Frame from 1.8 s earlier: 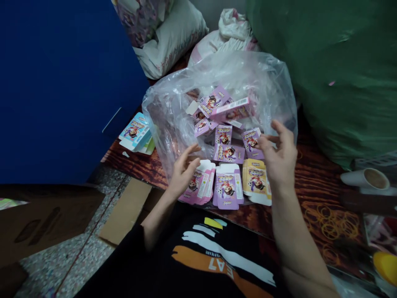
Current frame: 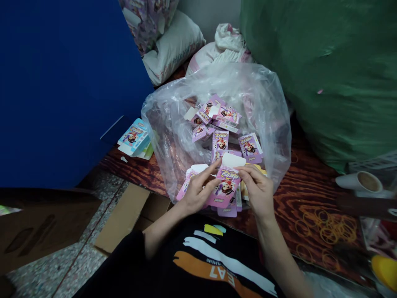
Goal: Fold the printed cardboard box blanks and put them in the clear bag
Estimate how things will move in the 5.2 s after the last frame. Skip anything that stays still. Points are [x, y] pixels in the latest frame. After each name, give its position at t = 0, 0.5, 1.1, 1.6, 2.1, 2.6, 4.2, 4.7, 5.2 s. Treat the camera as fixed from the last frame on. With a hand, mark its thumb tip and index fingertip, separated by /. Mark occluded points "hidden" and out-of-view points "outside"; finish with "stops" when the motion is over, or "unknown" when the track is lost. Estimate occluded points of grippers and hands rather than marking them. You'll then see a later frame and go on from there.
pink printed cardboard box: [224, 189] [223, 189] [221, 196] [206, 105] [199, 105] stops
left hand: [220, 179]/[222, 164] [221, 185]/[218, 166] [221, 191]/[222, 169] [202, 109]/[196, 89] [191, 75]/[184, 38] [192, 117]/[195, 110] [210, 97]/[212, 99] [211, 99]/[214, 100] [214, 85]/[220, 71]
right hand: [239, 170]/[233, 174] [232, 175]/[232, 178] [231, 184]/[227, 180] [238, 164]/[235, 158] [249, 97]/[259, 84] [247, 117]/[244, 108] unknown

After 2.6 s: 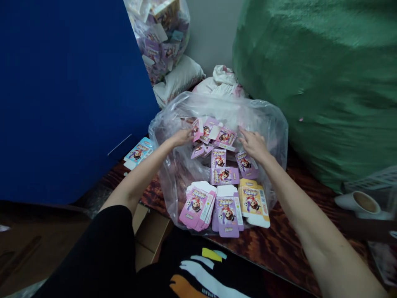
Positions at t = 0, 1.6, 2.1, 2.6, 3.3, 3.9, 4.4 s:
pink printed cardboard box: [197, 130] [197, 130] [197, 130] [197, 130] [191, 132] [192, 137] [192, 137]
pink printed cardboard box: [196, 205] [196, 205] [196, 205] [196, 205] [196, 205] [197, 207] [211, 211]
left hand: [193, 137]/[195, 131] [208, 121]/[210, 122] [209, 123]/[212, 123] [212, 112]/[217, 101] [214, 148]/[213, 133] [192, 192]/[195, 184] [215, 228]/[230, 216]

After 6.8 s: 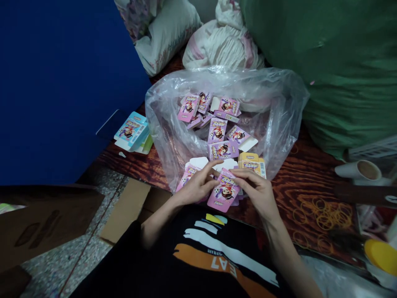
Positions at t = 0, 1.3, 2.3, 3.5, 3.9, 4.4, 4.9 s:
pink printed cardboard box: [225, 190] [208, 106] stops
pink printed cardboard box: [189, 175] [189, 182] [185, 136] [232, 177] [229, 186] [227, 191] [226, 197]
left hand: [221, 182]/[224, 164] [205, 123]/[199, 92] [196, 133]/[199, 130] [232, 168]/[234, 163] [223, 183]/[223, 169] [225, 184]/[225, 164] [226, 185]/[234, 178]
right hand: [233, 178]/[230, 174] [195, 186]/[193, 169] [240, 108]/[234, 114] [247, 161]/[243, 164] [239, 164]/[240, 151] [233, 169]/[234, 171] [234, 184]/[232, 183]

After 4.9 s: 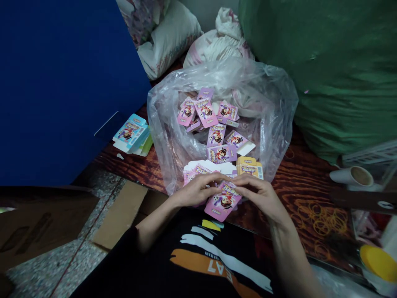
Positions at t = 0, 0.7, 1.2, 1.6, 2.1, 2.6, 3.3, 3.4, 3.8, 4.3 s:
pink printed cardboard box: [224, 200] [250, 108] stops
pink printed cardboard box: [195, 175] [198, 184] [224, 216] [227, 215] [221, 214] [214, 194] [229, 185] [230, 185] [224, 187] [222, 192]
left hand: [224, 189]/[232, 182] [198, 174]/[202, 165] [225, 194]/[231, 184] unknown
right hand: [232, 187]/[230, 187] [200, 178]/[204, 175] [223, 172]/[227, 187] [231, 173]/[228, 187] [228, 167]/[231, 184] [230, 175]/[231, 185] [245, 169]/[236, 170] [243, 169]/[235, 171] [235, 170]/[233, 171] [231, 175]/[230, 177]

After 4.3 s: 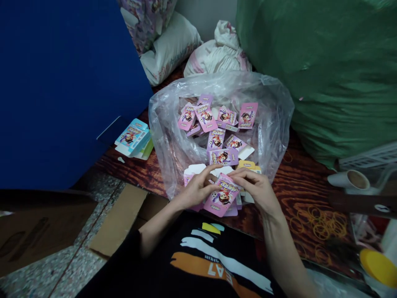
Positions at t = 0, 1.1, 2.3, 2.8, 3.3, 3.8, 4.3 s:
pink printed cardboard box: [222, 195] [241, 125] stops
pink printed cardboard box: [190, 179] [195, 192] [226, 187] [222, 189] [222, 190] [223, 194] [223, 176]
left hand: [222, 187]/[222, 166] [201, 168]/[200, 156] [219, 180]/[221, 175] [216, 185]/[220, 165] [219, 187]/[220, 166] [220, 190]/[220, 167] [211, 177]/[213, 157]
right hand: [230, 179]/[229, 181] [207, 179]/[206, 182] [239, 168]/[241, 165] [234, 172]/[237, 172] [227, 174]/[231, 173] [228, 174]/[231, 177] [236, 160]/[234, 157]

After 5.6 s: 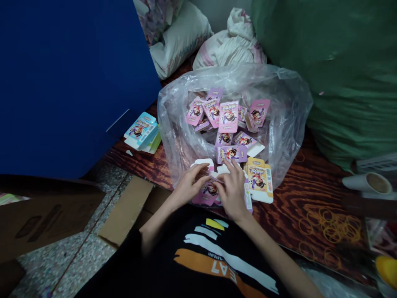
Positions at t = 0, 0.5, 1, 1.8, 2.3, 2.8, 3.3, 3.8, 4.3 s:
pink printed cardboard box: [208, 190] [227, 186] [238, 179] [242, 188] [236, 190] [276, 107] stops
pink printed cardboard box: hidden [202, 174] [202, 174] [202, 174] [202, 174] [202, 174] [204, 183] [225, 183] [238, 177]
left hand: [211, 177]/[213, 166] [238, 191]/[237, 183] [235, 165]/[234, 169] [233, 182]/[234, 159] [231, 182]/[236, 170] [200, 151]/[195, 140] [211, 168]/[211, 151] [234, 186]/[231, 180] [230, 171]/[229, 154]
right hand: [216, 179]/[215, 180] [256, 166]/[240, 173] [247, 165]/[243, 168] [243, 169]/[243, 169] [241, 181]/[237, 179] [221, 167]/[222, 154] [215, 171]/[215, 173] [244, 162]/[231, 165] [250, 160]/[250, 158]

